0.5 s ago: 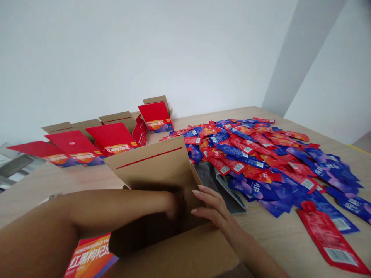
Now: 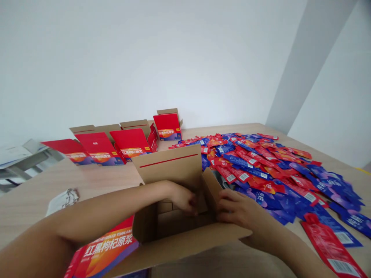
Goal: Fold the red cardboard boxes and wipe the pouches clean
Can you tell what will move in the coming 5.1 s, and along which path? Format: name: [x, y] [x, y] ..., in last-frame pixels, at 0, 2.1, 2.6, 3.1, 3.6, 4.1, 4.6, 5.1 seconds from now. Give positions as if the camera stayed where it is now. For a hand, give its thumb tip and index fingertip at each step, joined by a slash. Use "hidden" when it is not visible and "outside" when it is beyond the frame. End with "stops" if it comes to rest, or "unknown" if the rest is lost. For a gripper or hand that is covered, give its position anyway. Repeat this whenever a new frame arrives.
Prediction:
red cardboard box: [177, 210] [162, 128] [136, 130] [76, 168] [78, 166] [66, 164] stops
left hand: [196, 218]/[187, 217] [192, 147]/[194, 144] unknown
right hand: [224, 232]/[216, 226] [179, 126]/[176, 125] [168, 128]/[160, 124] [105, 174]/[91, 174] [146, 196]/[138, 192] [159, 228]/[148, 220] [150, 232]/[153, 216] [157, 234]/[159, 220]

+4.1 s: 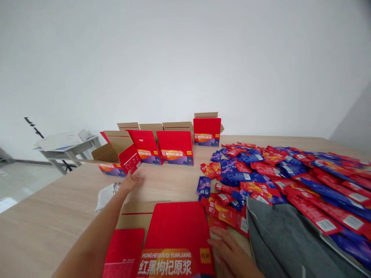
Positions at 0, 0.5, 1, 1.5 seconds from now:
red cardboard box: [162, 247] [159, 277] [168, 274] [179, 266]
right hand: [220, 259]/[205, 244] [216, 266]/[210, 239] [230, 275]/[223, 250] outside/[222, 264]

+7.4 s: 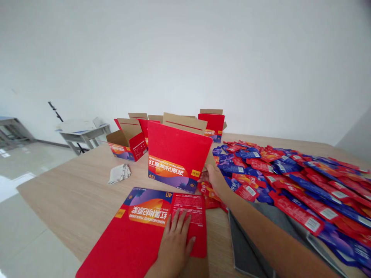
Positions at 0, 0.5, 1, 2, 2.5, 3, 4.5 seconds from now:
red cardboard box: [177, 157] [150, 149] [147, 147] [207, 172] [272, 213] [272, 241] [248, 239]
left hand: [189, 237]/[192, 217] [191, 236]/[191, 217] [198, 239]/[195, 221] [161, 202]/[162, 195] [203, 186]/[202, 179] [230, 214]/[217, 191] [255, 250]/[250, 239]
right hand: [204, 165]/[198, 168] [161, 157]/[165, 158] [156, 154]/[159, 153] [259, 171]/[254, 178] outside/[350, 245] outside/[346, 277] outside/[346, 277]

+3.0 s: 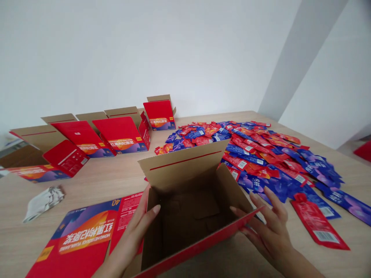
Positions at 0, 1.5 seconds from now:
red cardboard box: [191, 212] [183, 216]
left hand: [155, 205]/[151, 185] [196, 219]/[196, 210]
right hand: [240, 223]/[236, 214] [246, 234]/[232, 217]

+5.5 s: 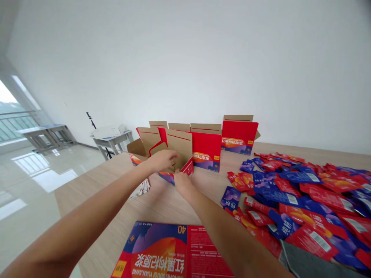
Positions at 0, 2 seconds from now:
red cardboard box: [171, 255] outside
left hand: [173, 161]/[179, 161] [230, 223]/[234, 218]
right hand: [180, 174]/[177, 172] outside

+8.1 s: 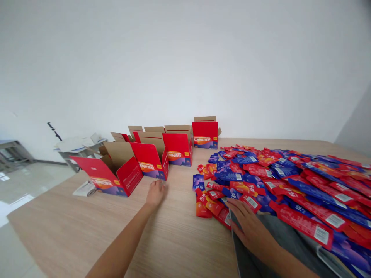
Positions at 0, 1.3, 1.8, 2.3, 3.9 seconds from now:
red cardboard box: [151, 157] [216, 211] [240, 248] outside outside
right hand: [230, 220]/[224, 204] [298, 270]/[270, 257] unknown

